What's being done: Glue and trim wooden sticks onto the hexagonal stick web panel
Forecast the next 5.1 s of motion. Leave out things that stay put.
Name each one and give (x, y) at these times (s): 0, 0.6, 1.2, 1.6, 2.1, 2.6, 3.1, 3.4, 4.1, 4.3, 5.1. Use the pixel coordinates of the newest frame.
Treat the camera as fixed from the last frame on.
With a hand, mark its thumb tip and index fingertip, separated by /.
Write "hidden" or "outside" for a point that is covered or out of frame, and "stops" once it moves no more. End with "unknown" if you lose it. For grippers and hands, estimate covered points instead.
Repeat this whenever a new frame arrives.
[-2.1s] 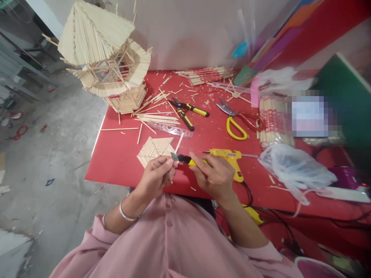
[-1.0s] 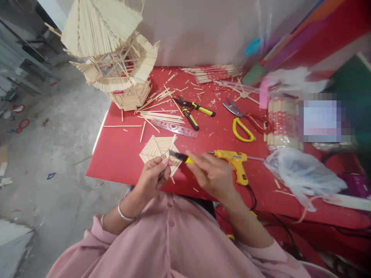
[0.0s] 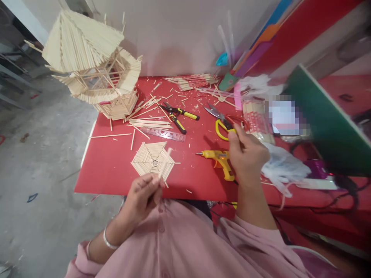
yellow utility knife: (233, 133) (189, 152) (198, 144) (199, 146) (181, 161) (220, 128) (219, 137) stops
short wooden stick: (165, 164) (163, 160) (168, 168) (173, 173) (161, 162) (144, 143) (153, 137) (158, 141) (156, 144) stops
left hand: (162, 174)/(163, 186) (162, 168)/(162, 177) (161, 176)/(162, 187) (164, 183)/(165, 194) (160, 176)/(161, 186) (142, 150)/(140, 156) (148, 137)/(149, 140) (150, 140)/(151, 143) (146, 144)/(148, 148) (146, 144)/(148, 148) (143, 144)/(148, 148)
right hand: (227, 131)/(226, 123) (185, 153)/(181, 143) (195, 147)/(194, 139) (196, 150)/(196, 142) (181, 159)/(178, 150) (211, 127)/(214, 123) (182, 130)/(178, 124) (165, 136)/(162, 136) (166, 140)/(160, 140) stops

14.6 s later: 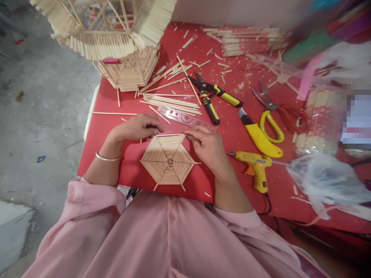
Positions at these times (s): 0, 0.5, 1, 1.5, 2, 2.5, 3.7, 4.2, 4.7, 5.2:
short wooden stick: (171, 135) (170, 135) (170, 135) (170, 135) (171, 135) (170, 135) (172, 132) (178, 127) (172, 133) (172, 136)
left hand: (158, 131)/(161, 134) (152, 132)/(156, 137) (152, 132)/(155, 137) (152, 133)/(155, 138) (152, 133)/(155, 138) (152, 133)/(153, 138) (162, 122)/(158, 125) (155, 117)/(157, 120) (162, 130)/(161, 133) (160, 134)/(162, 138)
right hand: (188, 135)/(179, 133) (189, 135)/(179, 134) (189, 135)/(178, 134) (189, 135)/(178, 134) (188, 134)/(178, 132) (187, 134)/(179, 132) (182, 135)/(180, 142) (192, 126)/(189, 131) (185, 131)/(180, 131) (182, 132)/(178, 134)

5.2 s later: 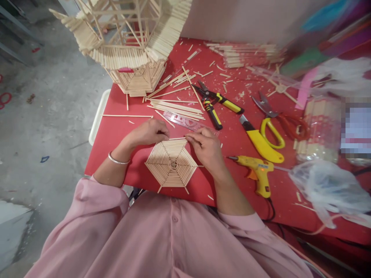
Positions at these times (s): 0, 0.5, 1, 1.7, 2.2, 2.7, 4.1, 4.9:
short wooden stick: (176, 139) (177, 138) (177, 139) (181, 129) (175, 125) (178, 121) (182, 125) (172, 123)
scissors with yellow and red handles: (274, 119) (274, 119) (274, 119) (274, 119) (271, 120) (309, 101) (203, 143) (275, 124)
left hand: (165, 137)/(167, 141) (164, 137)/(165, 142) (164, 137)/(166, 142) (179, 131)/(183, 132) (183, 128)/(181, 125) (182, 124)/(180, 121) (179, 120)/(178, 121) (172, 125)/(173, 127)
right hand: (186, 136)/(182, 137) (190, 136)/(185, 137) (191, 138)/(186, 138) (188, 129)/(184, 130) (273, 130)/(279, 120) (280, 109)/(307, 95) (192, 135)/(196, 130) (223, 128)/(220, 123)

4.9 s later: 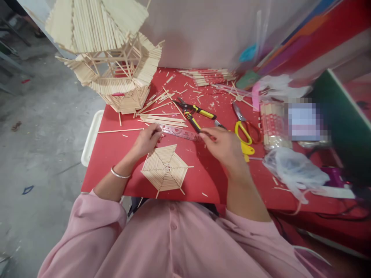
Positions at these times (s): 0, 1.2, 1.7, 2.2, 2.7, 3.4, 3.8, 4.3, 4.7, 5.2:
short wooden stick: (162, 133) (157, 123) (156, 132) (157, 135) (158, 136) (161, 138) stops
yellow hot glue gun: hidden hidden (180, 140) (171, 136) (170, 138) (177, 141) stops
left hand: (162, 134)/(163, 136) (158, 132)/(156, 133) (152, 138)/(151, 141) (149, 142)/(151, 145) (153, 144)/(153, 148) (156, 145)/(157, 148) (158, 146)/(159, 147) stops

